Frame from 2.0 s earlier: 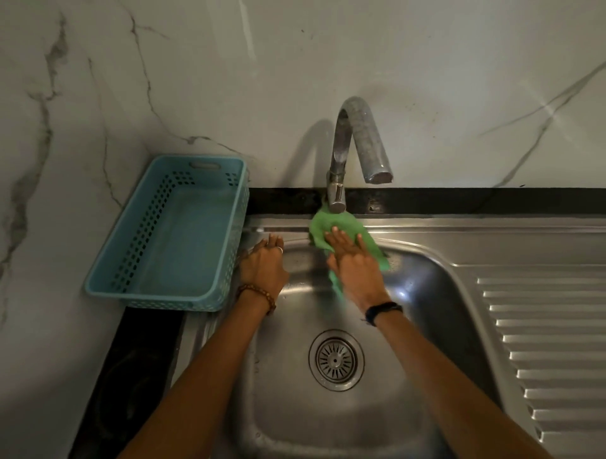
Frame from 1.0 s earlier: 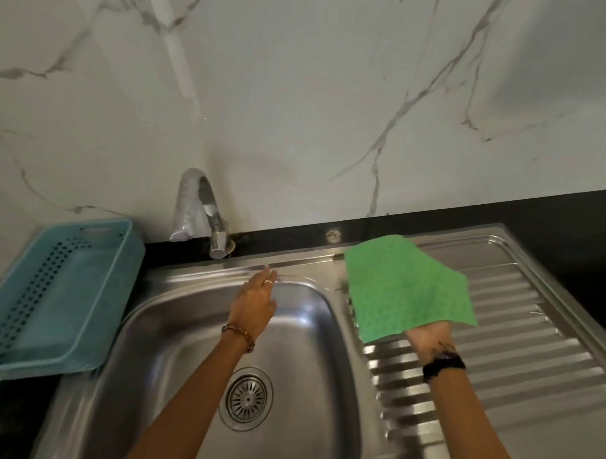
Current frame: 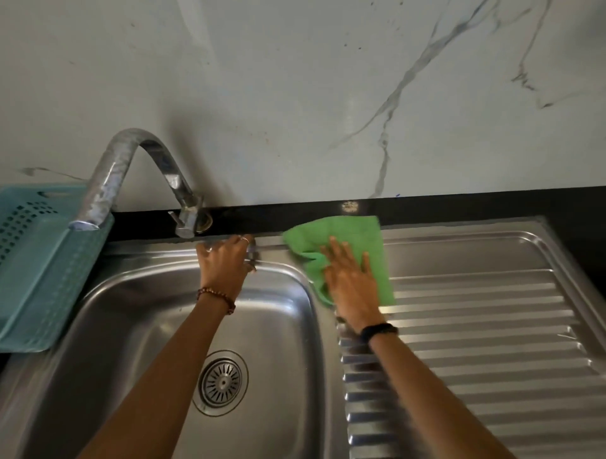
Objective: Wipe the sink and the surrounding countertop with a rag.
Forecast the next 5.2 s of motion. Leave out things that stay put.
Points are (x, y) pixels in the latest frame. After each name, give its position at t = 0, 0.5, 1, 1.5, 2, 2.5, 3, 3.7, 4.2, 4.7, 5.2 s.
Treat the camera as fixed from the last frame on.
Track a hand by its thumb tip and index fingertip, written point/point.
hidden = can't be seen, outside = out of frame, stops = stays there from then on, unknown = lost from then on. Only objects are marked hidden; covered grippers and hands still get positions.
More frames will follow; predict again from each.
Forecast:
green cleaning rag: (343, 257) (359, 264) (469, 264) (362, 265) (535, 255) (451, 251) (544, 273) (539, 253) (558, 280) (583, 331) (542, 277)
left hand: (251, 264)/(248, 240) (249, 263)/(248, 239) (259, 262)/(250, 237) (322, 286)/(309, 244) (404, 306)/(372, 265) (405, 307)/(371, 267) (488, 302)/(477, 261) (483, 303)/(466, 272) (482, 304)/(466, 273) (483, 305)/(465, 273) (403, 337)/(369, 295)
right hand: (330, 269)/(322, 245) (324, 266)/(331, 242) (448, 270)/(443, 245) (350, 281)/(329, 252) (516, 264)/(506, 238) (453, 263)/(430, 242) (523, 280)/(517, 254) (505, 251)/(516, 223) (528, 276)/(532, 252) (554, 335)/(541, 297) (516, 269)/(520, 246)

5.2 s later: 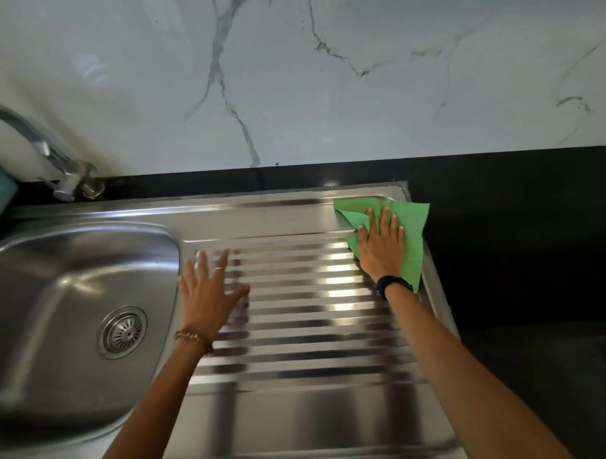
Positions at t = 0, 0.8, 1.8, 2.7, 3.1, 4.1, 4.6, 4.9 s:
green cleaning rag: (386, 235) (204, 248) (398, 287) (333, 272) (206, 272) (395, 285) (337, 293) (220, 281)
left hand: (246, 284)/(222, 249) (221, 301)/(157, 270) (334, 310)/(321, 263) (219, 329)/(192, 295) (200, 337)/(166, 292) (314, 349)/(299, 299) (216, 363)/(178, 328) (210, 362)/(178, 333)
right hand: (362, 227)/(374, 208) (173, 268)/(167, 249) (378, 289)/(384, 260) (307, 273)/(310, 261) (172, 280)/(177, 260) (380, 287)/(381, 261) (309, 299)/(307, 275) (186, 298)/(188, 280)

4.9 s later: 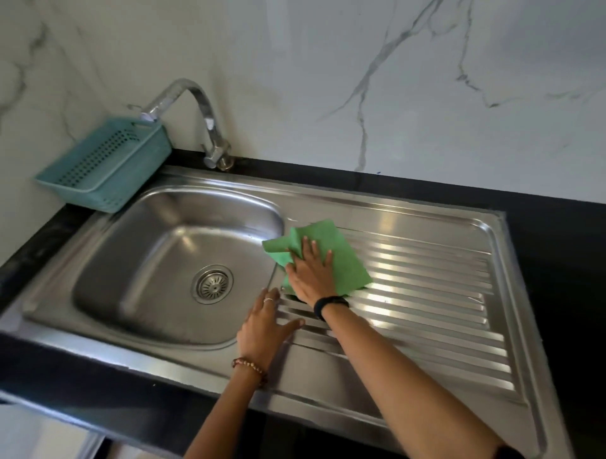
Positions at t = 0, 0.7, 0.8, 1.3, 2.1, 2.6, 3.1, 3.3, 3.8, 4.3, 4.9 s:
green cleaning rag: (317, 257) (395, 288) (432, 297) (500, 316) (311, 266) (397, 298) (515, 351) (485, 345) (305, 285) (358, 316) (509, 382)
left hand: (303, 319)/(278, 289) (336, 324)/(328, 290) (373, 341)/(371, 302) (365, 339)/(365, 312) (303, 325)/(255, 281) (356, 341)/(341, 297) (380, 353)/(371, 314) (337, 344)/(322, 305) (288, 343)/(251, 311) (345, 356)/(295, 302) (403, 406)/(360, 323)
right hand: (290, 262)/(290, 250) (378, 301)/(369, 280) (413, 308)/(403, 290) (475, 321)/(477, 300) (287, 281)/(284, 261) (380, 319)/(373, 293) (478, 360)/(475, 335) (444, 354)/(443, 331) (280, 306)/(278, 283) (339, 342)/(331, 310) (476, 410)/(470, 374)

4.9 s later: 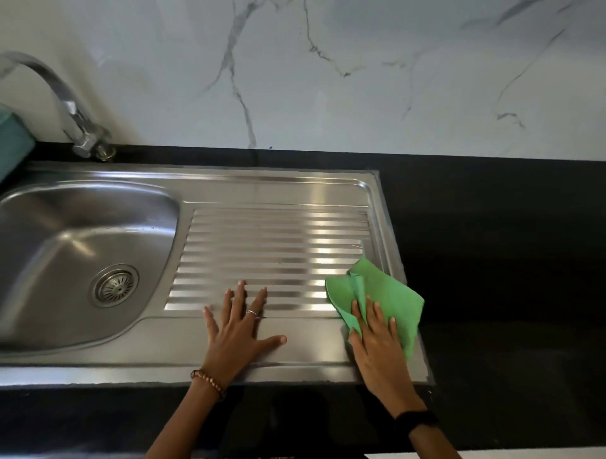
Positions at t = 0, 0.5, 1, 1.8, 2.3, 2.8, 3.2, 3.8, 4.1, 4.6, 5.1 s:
green cleaning rag: (376, 303) (289, 267) (191, 269) (366, 291) (368, 319) (283, 299) (177, 294) (287, 317) (370, 316) (382, 296) (388, 326)
left hand: (284, 341)/(252, 283) (212, 333)/(173, 287) (187, 338)/(136, 289) (287, 350)/(267, 300) (258, 348)/(238, 296) (179, 350)/(142, 311) (174, 359)/(109, 303) (255, 360)/(225, 299) (319, 369)/(310, 320) (313, 369)/(309, 327) (315, 372)/(301, 322)
right hand: (350, 331)/(351, 306) (260, 284)/(261, 259) (169, 298)/(160, 277) (354, 312)/(349, 281) (345, 341)/(353, 304) (248, 330)/(256, 287) (143, 324)/(142, 296) (271, 337)/(252, 313) (362, 331)/(350, 300) (361, 303)/(366, 274) (371, 349)/(367, 314)

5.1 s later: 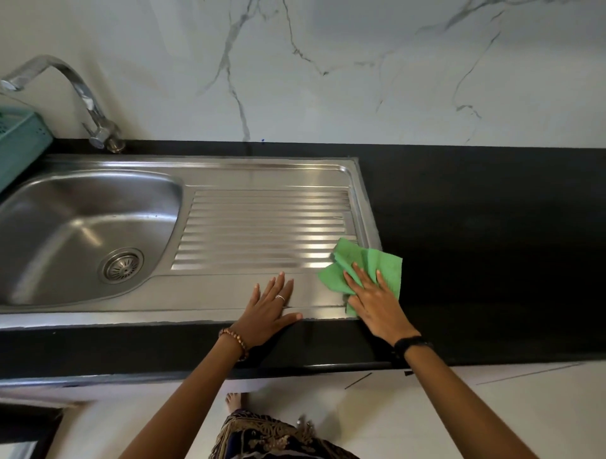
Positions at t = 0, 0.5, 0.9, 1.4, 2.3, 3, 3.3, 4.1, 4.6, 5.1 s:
green cleaning rag: (363, 274) (255, 288) (331, 289) (235, 291) (151, 288) (101, 290) (101, 291) outside outside outside
left hand: (301, 312)/(289, 276) (219, 304)/(213, 274) (201, 312)/(184, 284) (107, 316)/(96, 294) (29, 308)/(39, 289) outside outside/(1, 294) outside outside outside
right hand: (348, 293)/(345, 267) (245, 311)/(240, 299) (329, 297)/(319, 303) (227, 307)/(209, 303) (150, 319)/(124, 299) (100, 311)/(74, 302) (100, 317)/(69, 303) outside outside outside

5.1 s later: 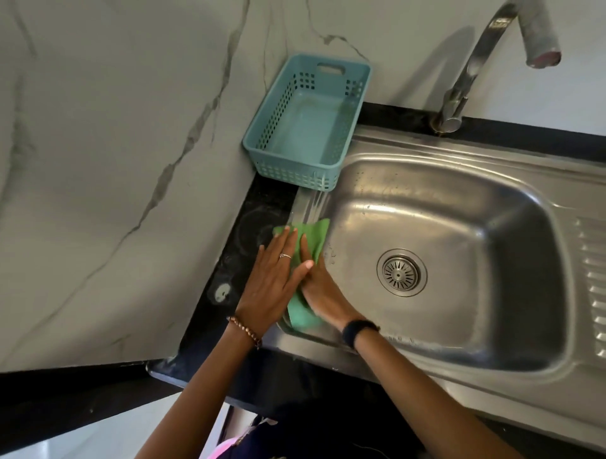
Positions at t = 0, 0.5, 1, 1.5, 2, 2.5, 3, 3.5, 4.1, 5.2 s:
green cleaning rag: (305, 270) (326, 217) (331, 209) (337, 316) (442, 359) outside (567, 284) (563, 244) (525, 190) (333, 246)
left hand: (308, 262)/(294, 225) (329, 231)/(312, 199) (315, 230)/(303, 202) (313, 295)/(318, 271) (385, 348)/(386, 334) (519, 389)/(500, 351) (574, 356)/(552, 350) (568, 313)/(560, 304) (557, 276)/(547, 269) (319, 250)/(300, 215)
right hand: (291, 262)/(300, 231) (328, 202)/(335, 193) (332, 189)/(335, 189) (329, 326)/(328, 313) (424, 364)/(414, 348) (595, 351)/(574, 341) (551, 270)/(536, 263) (557, 237)/(551, 226) (521, 185)/(516, 177) (324, 223)/(318, 215)

